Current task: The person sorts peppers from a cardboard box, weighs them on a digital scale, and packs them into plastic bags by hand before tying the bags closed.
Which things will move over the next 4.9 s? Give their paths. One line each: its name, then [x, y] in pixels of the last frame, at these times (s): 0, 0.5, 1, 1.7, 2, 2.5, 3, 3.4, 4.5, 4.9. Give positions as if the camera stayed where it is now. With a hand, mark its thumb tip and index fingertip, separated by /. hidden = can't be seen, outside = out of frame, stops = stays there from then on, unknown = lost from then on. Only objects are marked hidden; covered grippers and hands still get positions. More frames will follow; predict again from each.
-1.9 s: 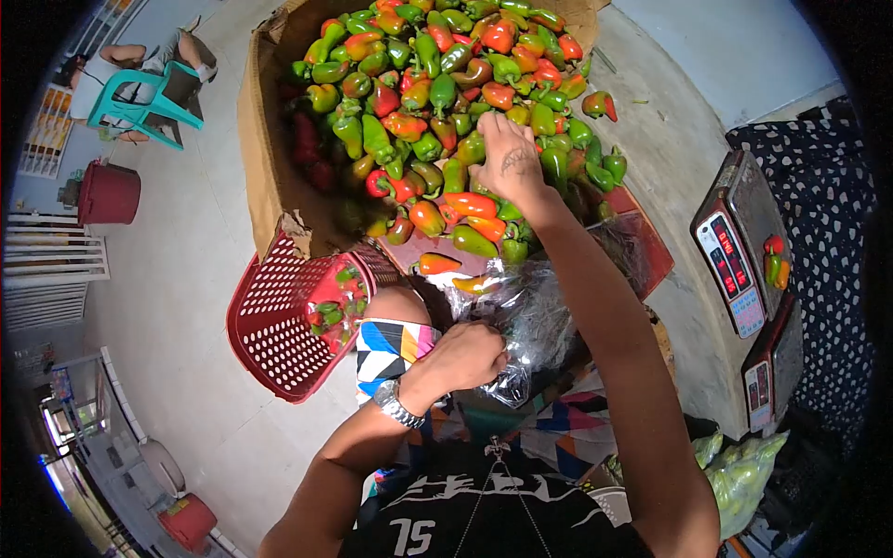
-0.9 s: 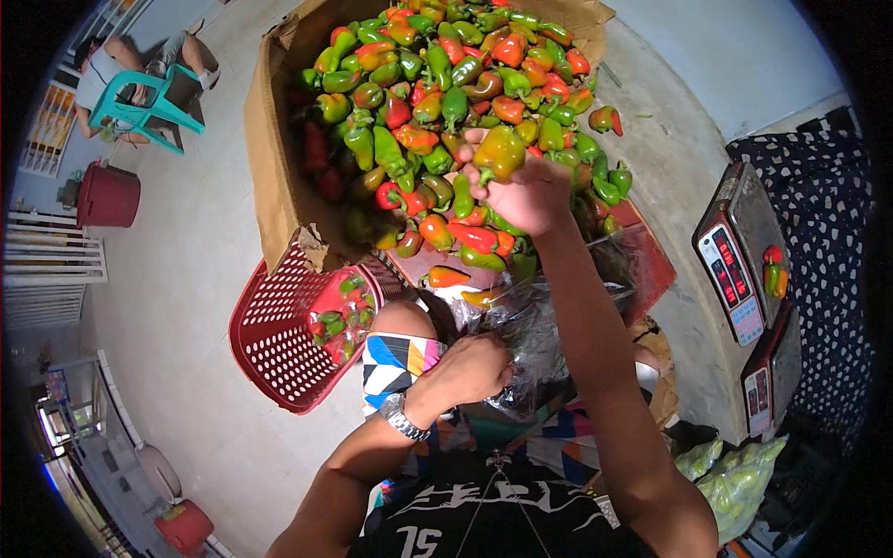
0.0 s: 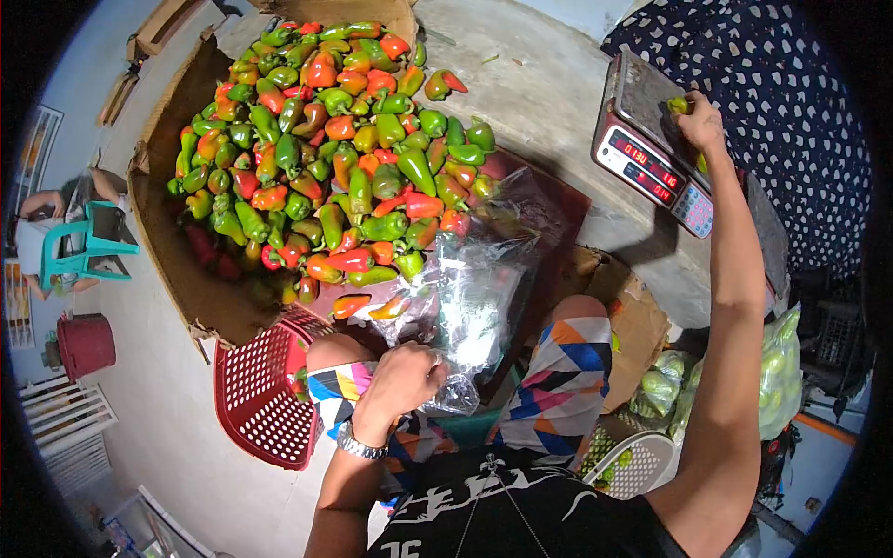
orange and green pepper pair: [705, 155] [705, 155] [705, 155] [705, 155] [705, 155] [706, 146] [709, 156] [723, 240] [495, 513] [502, 455]
clear plastic bag: [452, 385] [449, 385] [450, 386] [448, 385] [450, 379] [453, 364] [456, 362] [451, 326] [438, 373] [440, 365]
left hand: [444, 369]/[433, 366] [445, 366]/[428, 367] [445, 368]/[430, 368] [442, 366]/[429, 367] [446, 360]/[433, 359] [446, 350]/[433, 350] [448, 350]/[434, 353] [435, 346]/[428, 343] [470, 416]/[460, 376] [454, 418]/[445, 373]
right hand: [673, 111]/[684, 96] [664, 121]/[681, 109] [670, 121]/[685, 100] [689, 90]/[714, 91] [720, 121]/[734, 126] [687, 151]/[706, 130] [695, 161]/[703, 152] [747, 229]/[720, 210] [566, 474]/[509, 470] [519, 441]/[494, 400]

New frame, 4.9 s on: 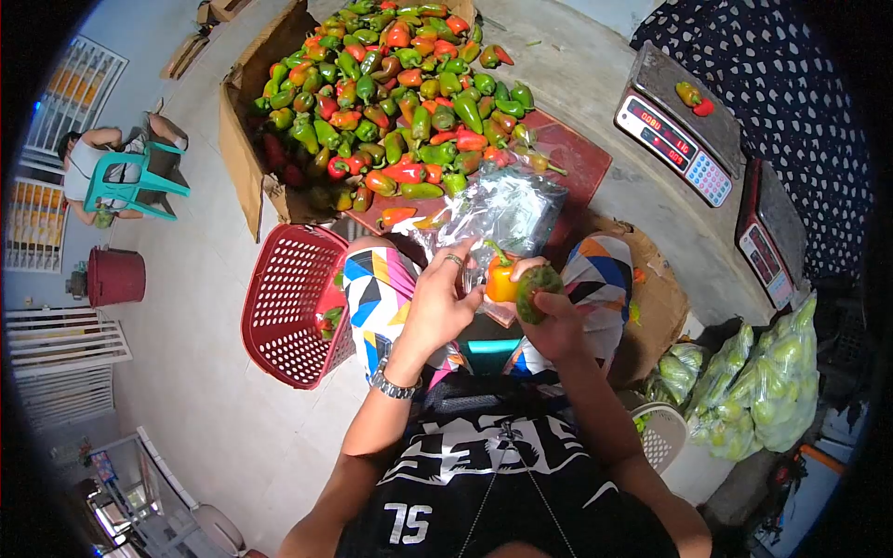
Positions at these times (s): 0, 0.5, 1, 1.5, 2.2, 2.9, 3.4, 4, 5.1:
orange and green pepper pair: [519, 286] [512, 291] [532, 313] [540, 318] [501, 317] [509, 285] [515, 210] [511, 219] hidden
clear plastic bag: [472, 230] [466, 240] [467, 244] [464, 247] [467, 248] [480, 256] [515, 199] [516, 187] [495, 161]
left hand: [477, 291]/[475, 237] [464, 307]/[482, 240] [480, 306]/[481, 249] [472, 291]/[478, 242] [466, 320]/[490, 259] [481, 306]/[507, 256] [462, 219]/[498, 142] [475, 179]/[511, 111] [447, 151]/[445, 101]
right hand: [536, 300]/[516, 263] [529, 290]/[494, 277] [571, 273]/[514, 294] [579, 285]/[516, 307] [510, 307]/[478, 292] [512, 304]/[520, 277] [571, 195]/[545, 150] [596, 151]/[554, 94] [460, 191]/[463, 183]

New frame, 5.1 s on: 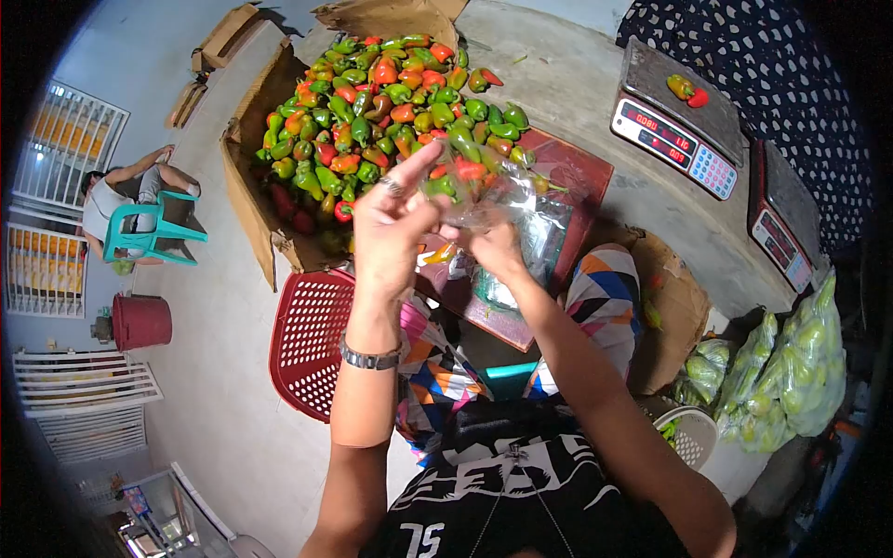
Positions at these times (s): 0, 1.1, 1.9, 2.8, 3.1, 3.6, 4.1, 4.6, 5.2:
orange and green pepper pair: hidden [517, 252] [502, 247] [506, 243] [490, 245] [482, 266] [489, 240] [515, 215] [544, 187]
clear plastic bag: [488, 195] [519, 218] [518, 212] [517, 211] [501, 208] [489, 222] [476, 207] [496, 219] [510, 195]
left hand: [434, 200]/[426, 148] [495, 275]/[494, 243] [498, 280]/[487, 248] [490, 264]/[484, 234] [491, 250]/[484, 235] [483, 236]/[481, 234] [470, 217]/[465, 214] [473, 243]/[445, 169] [489, 177]/[483, 182]
right hand: [462, 226]/[465, 217] [501, 232]/[518, 236] [509, 255]/[518, 225] [507, 257]/[506, 228] [501, 262]/[505, 226] [499, 273]/[492, 244] [534, 202]/[531, 197] [517, 200]/[515, 198] [613, 111]/[619, 106]

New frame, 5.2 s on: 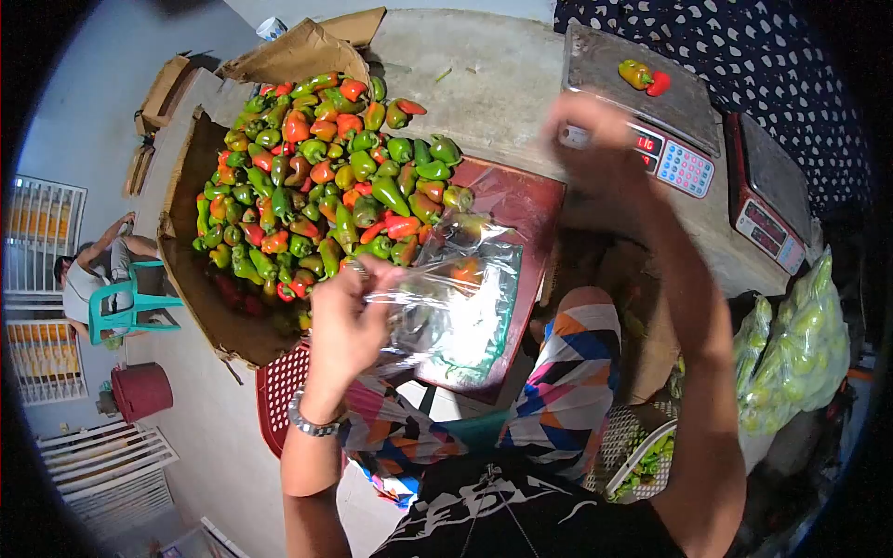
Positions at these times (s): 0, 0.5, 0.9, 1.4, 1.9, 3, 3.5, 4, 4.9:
yellow-green pepper: [635, 74] [634, 67] [638, 131] [485, 374] [445, 357] hidden hidden hidden hidden
red pepper: [657, 84] [638, 112] [608, 153] [438, 423] [411, 398] [380, 484] [415, 402] [432, 433] [431, 456]
orange and green pepper pair: [465, 271] [344, 276] [350, 313] [357, 351] [365, 361] hidden [387, 370] [415, 414] [407, 449]
clear plastic bag: [426, 290] [353, 296] [386, 311] [388, 360] [400, 368] [411, 402] [422, 353] [411, 366] [407, 405]
left hand: [395, 276]/[393, 280] [292, 270]/[305, 309] [388, 296]/[386, 293] [418, 362]/[418, 350] [481, 408]/[480, 393] [300, 396]/[325, 377] [297, 398]/[262, 320] [426, 413]/[426, 365] [454, 420]/[451, 382]
right hand: [549, 141]/[557, 130] [620, 72]/[646, 60] [645, 105]/[614, 109] [508, 361]/[462, 366] [431, 373]/[421, 336] [412, 417]/[421, 336] [396, 348]/[389, 326] [389, 382]/[374, 378] [370, 381]/[390, 404]

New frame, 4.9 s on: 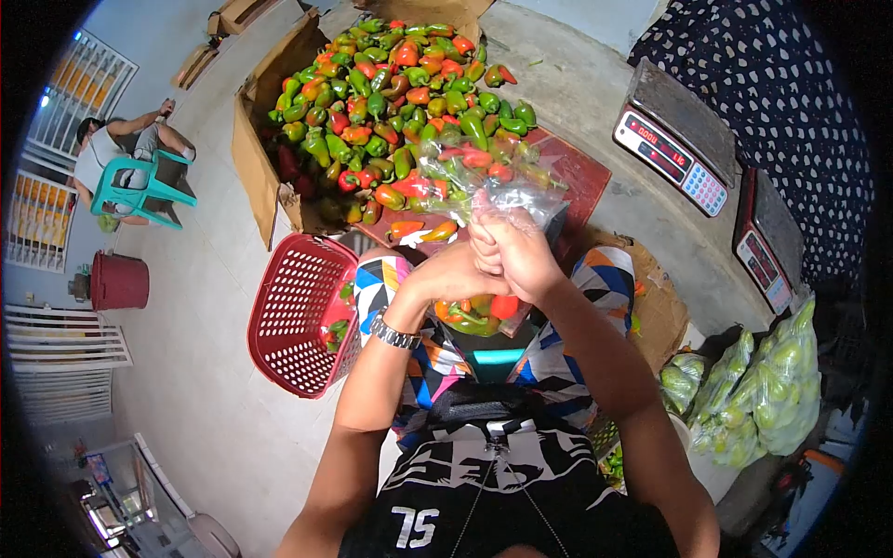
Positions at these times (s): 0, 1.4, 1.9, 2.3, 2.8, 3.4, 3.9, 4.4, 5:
red pepper: [504, 306] [496, 278] [453, 312] [449, 285] [467, 346] [620, 162] [513, 193] [552, 231] [595, 278]
clear plastic bag: [481, 265] [531, 228] [462, 292] [443, 288] [465, 334] [600, 176] [519, 181] [620, 259] [591, 272]
left hand: [512, 299]/[510, 271] [507, 230]/[506, 253] [471, 284]/[460, 293] [413, 279]/[419, 263] [439, 316]/[443, 319] [539, 178]/[549, 167] [502, 143]/[517, 139] [564, 216]/[574, 206] [585, 227]/[591, 220]
right hand: [474, 215]/[486, 240] [629, 101]/[608, 130] [499, 279]/[514, 270] [468, 275]/[487, 306] [496, 266]/[505, 306] [518, 260]/[505, 296] [531, 226]/[521, 247] [529, 266]/[504, 298] [536, 263]/[511, 256]

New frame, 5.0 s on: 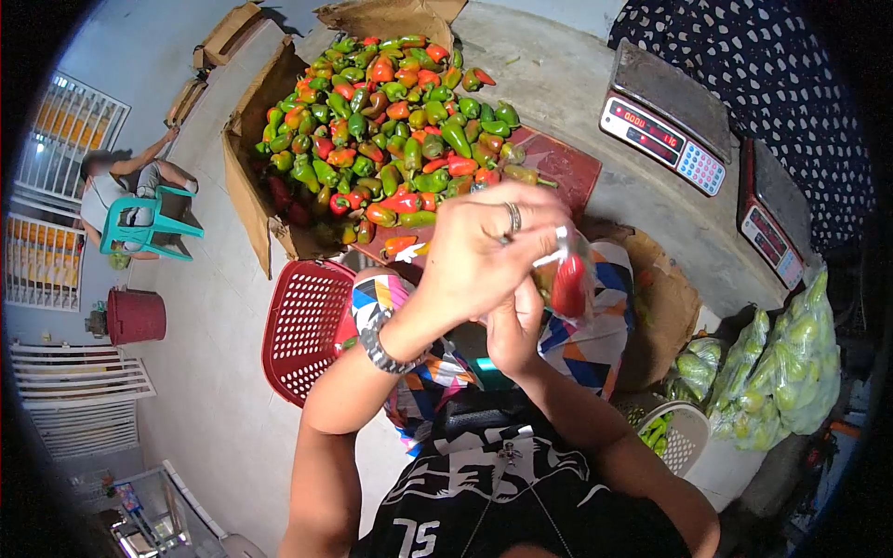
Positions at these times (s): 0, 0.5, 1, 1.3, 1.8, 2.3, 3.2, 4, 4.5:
red pepper: [569, 285] [489, 230] [455, 268] [488, 270] [507, 303] [494, 293] [491, 254] [492, 254] [486, 260]
clear plastic bag: [565, 279] [485, 229] [465, 270] [495, 273] [502, 297] [486, 285] [485, 263] stops
left hand: [552, 233]/[558, 225] [487, 215]/[491, 205] [501, 251]/[502, 239] [502, 234]/[510, 223] [488, 274]/[494, 264] [475, 282]/[480, 270] [471, 278]/[473, 268] [475, 279]/[475, 268] [472, 287]/[470, 280]
right hand: [508, 275]/[484, 269] [514, 243]/[514, 251] [507, 239]/[498, 255] [529, 237]/[530, 227] [512, 273]/[504, 249] [497, 279]/[500, 279] [482, 282]/[484, 269] [482, 283]/[485, 271] [481, 288]/[482, 280]

